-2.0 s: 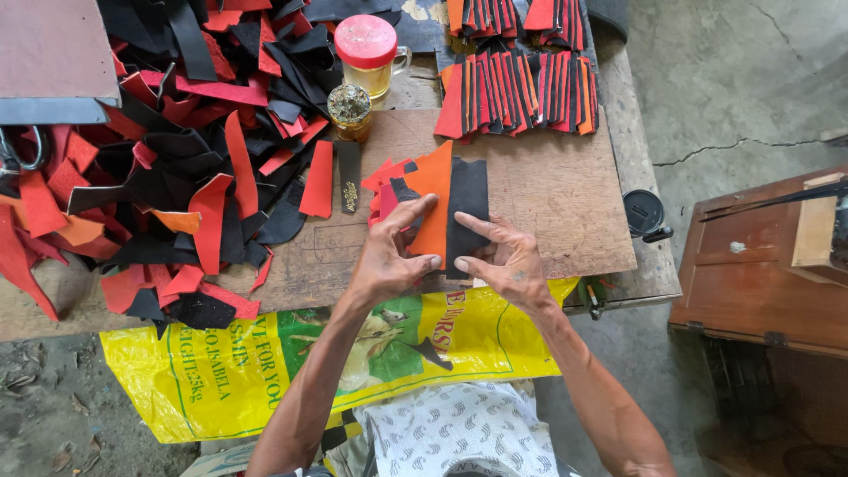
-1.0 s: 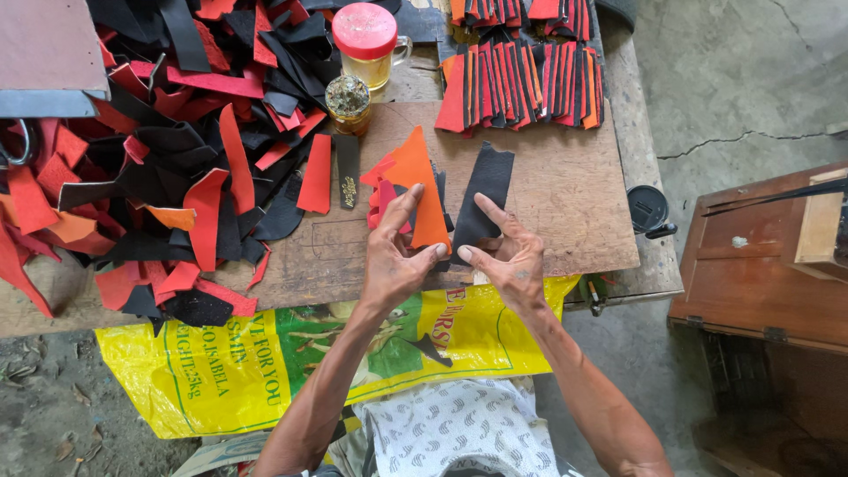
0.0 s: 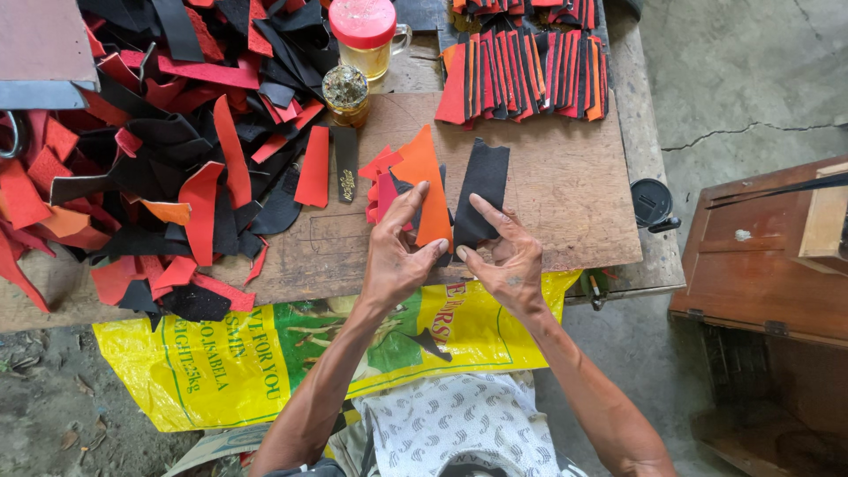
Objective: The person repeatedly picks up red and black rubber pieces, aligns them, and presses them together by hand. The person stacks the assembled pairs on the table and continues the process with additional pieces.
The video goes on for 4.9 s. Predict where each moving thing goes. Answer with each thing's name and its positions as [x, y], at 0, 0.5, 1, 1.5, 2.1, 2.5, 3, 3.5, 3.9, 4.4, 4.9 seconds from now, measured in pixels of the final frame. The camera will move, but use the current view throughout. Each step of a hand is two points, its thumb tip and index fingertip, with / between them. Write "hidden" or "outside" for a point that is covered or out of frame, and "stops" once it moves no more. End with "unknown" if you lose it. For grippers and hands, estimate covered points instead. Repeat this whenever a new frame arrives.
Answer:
orange rubber piece: [428, 187] [434, 194] [435, 195] [427, 211] [426, 214] [429, 219] stops
wide black rubber piece: [480, 196] [482, 204] [480, 206] [473, 220] [468, 224] [466, 229] stops
left hand: [447, 244]/[424, 181] [446, 241]/[434, 192] [446, 243]/[438, 195] [441, 250]/[442, 206] [438, 252]/[441, 208] [445, 258]/[443, 213] [438, 249]/[428, 204] stops
right hand: [462, 251]/[473, 200] [470, 246]/[475, 212] [468, 249]/[475, 214] [468, 256]/[467, 220] [461, 257]/[463, 222] [459, 261]/[460, 226] [462, 255]/[463, 224] [462, 256]/[462, 223] [460, 257]/[459, 222] stops

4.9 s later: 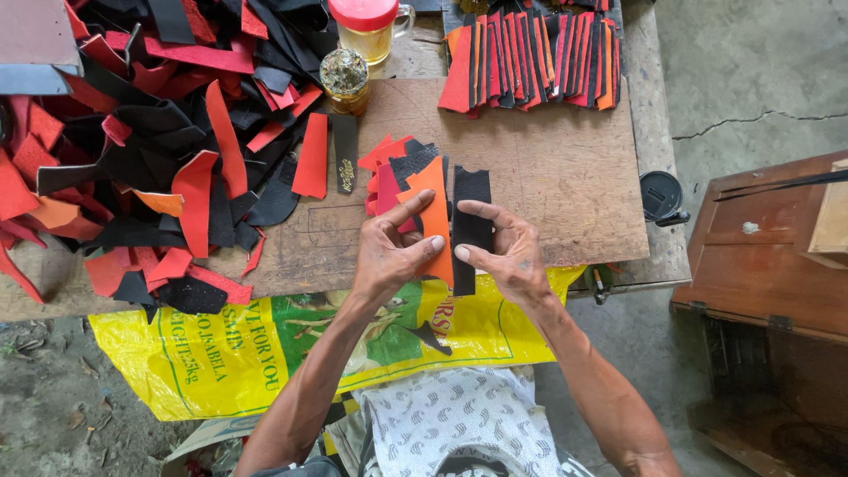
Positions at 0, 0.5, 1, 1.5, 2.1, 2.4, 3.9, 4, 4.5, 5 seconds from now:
orange rubber piece: [433, 215] [433, 214] [434, 213] [434, 216] [437, 221] [437, 223] [439, 229] stops
wide black rubber piece: [472, 225] [471, 225] [471, 225] [471, 230] [474, 233] [473, 235] [475, 243] [473, 247] [475, 247] [471, 253]
left hand: [439, 242]/[428, 192] [440, 238]/[430, 194] [441, 235]/[431, 194] [446, 237]/[432, 194] [447, 232]/[442, 200] [447, 234]/[440, 202] [454, 236]/[448, 204] [453, 237]/[447, 204] [449, 230]/[444, 198] [454, 234]/[448, 201]
right hand: [460, 252]/[461, 206] [458, 249]/[459, 208] [458, 245]/[461, 211] [456, 247]/[461, 208] [465, 244]/[466, 210] stops

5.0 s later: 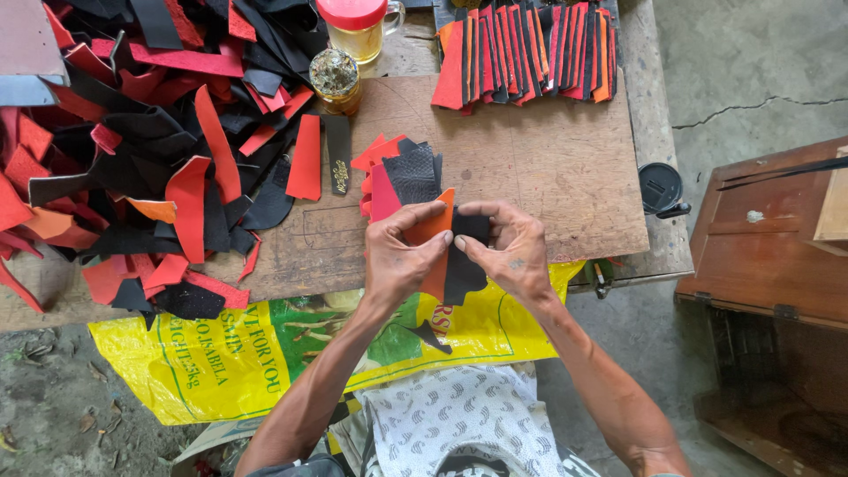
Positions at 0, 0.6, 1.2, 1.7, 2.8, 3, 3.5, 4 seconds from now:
orange rubber piece: [432, 236] [431, 247] [430, 247] [432, 246] [436, 250] [439, 253] [438, 248] [439, 244]
right hand: [462, 239]/[464, 209] [469, 227]/[468, 210] [467, 230]/[464, 214] [465, 230]/[462, 212] [467, 225]/[474, 192] stops

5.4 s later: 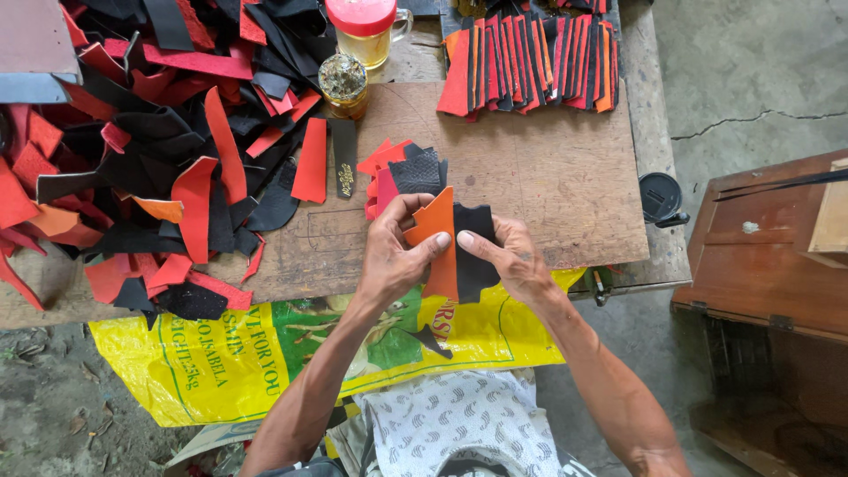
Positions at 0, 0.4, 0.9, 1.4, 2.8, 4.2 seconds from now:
orange rubber piece: [437, 238] [428, 234] [428, 223] [421, 209] [421, 211] [433, 211]
wide black rubber piece: [474, 249] [463, 247] [468, 235] [468, 214] [474, 214] [477, 219]
left hand: [449, 234]/[434, 200] [441, 230]/[423, 199] [436, 217]/[420, 195] [443, 219]/[438, 212] [439, 258]/[438, 228] [443, 245]/[431, 248]
right hand: [463, 237]/[452, 228] [453, 241]/[449, 231] [455, 250]/[447, 245] [455, 253]/[449, 251] [454, 257]/[465, 211] [455, 254]/[452, 219]

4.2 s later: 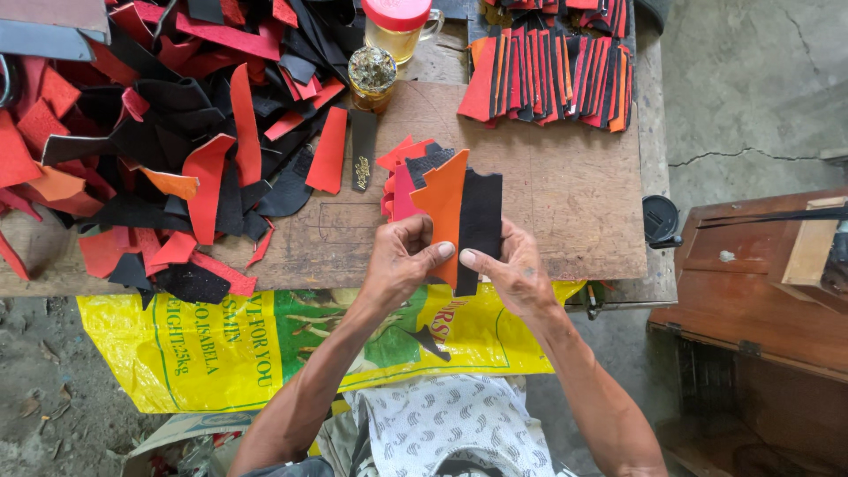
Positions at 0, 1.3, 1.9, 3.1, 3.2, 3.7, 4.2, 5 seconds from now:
orange rubber piece: [445, 212] [428, 197] [414, 194] [422, 175] stops
wide black rubber piece: [480, 225] [467, 209] [450, 209] [475, 170] stops
red tapered rubber piece: [478, 83] [478, 83] [478, 83] [478, 83] [478, 83] [496, 70] outside [487, 292]
black tapered rubber piece: hidden hidden hidden hidden hidden hidden [522, 16] [499, 333]
left hand: [451, 247]/[438, 250] [449, 234]/[438, 212] [421, 229]/[368, 163] [473, 172]/[478, 137] [491, 145]/[500, 117] [481, 108]/[482, 109] [471, 13]/outside [468, 285]/[488, 299]
right hand: [465, 257]/[462, 222] [454, 274]/[450, 278] [452, 237]/[452, 208] [533, 160]/[533, 121] [535, 135]/[533, 91] [525, 123]/[516, 98] [510, 123]/[503, 112] [501, 320]/[504, 266]

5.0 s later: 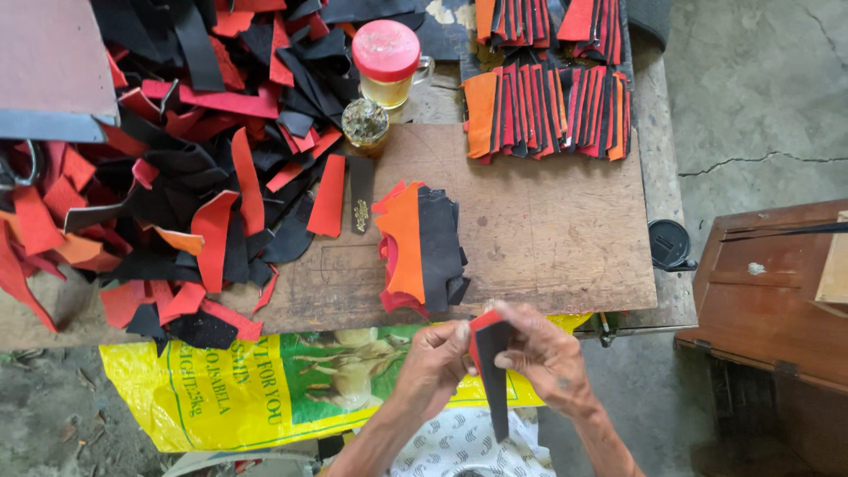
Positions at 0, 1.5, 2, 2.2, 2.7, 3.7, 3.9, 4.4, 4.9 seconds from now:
red tapered rubber piece: [477, 339] [440, 276] stops
black tapered rubber piece: [494, 375] [472, 281] [472, 280] [477, 275] [475, 277] [477, 276] [477, 274] [470, 273] [470, 269]
left hand: [462, 327]/[483, 340] [440, 319]/[440, 255] [440, 325]/[440, 248] [440, 326]/[440, 250] [441, 326]/[442, 251] [445, 326]/[441, 251] [447, 325]/[441, 250] [444, 322]/[447, 261] [440, 320]/[443, 255]
right hand: [497, 361]/[498, 306] [476, 311]/[469, 284] [475, 309]/[468, 283] [476, 306]/[474, 275] [475, 310]/[471, 277] [473, 316]/[474, 278] [473, 316]/[473, 276] [464, 324]/[468, 271] [466, 322]/[466, 280]

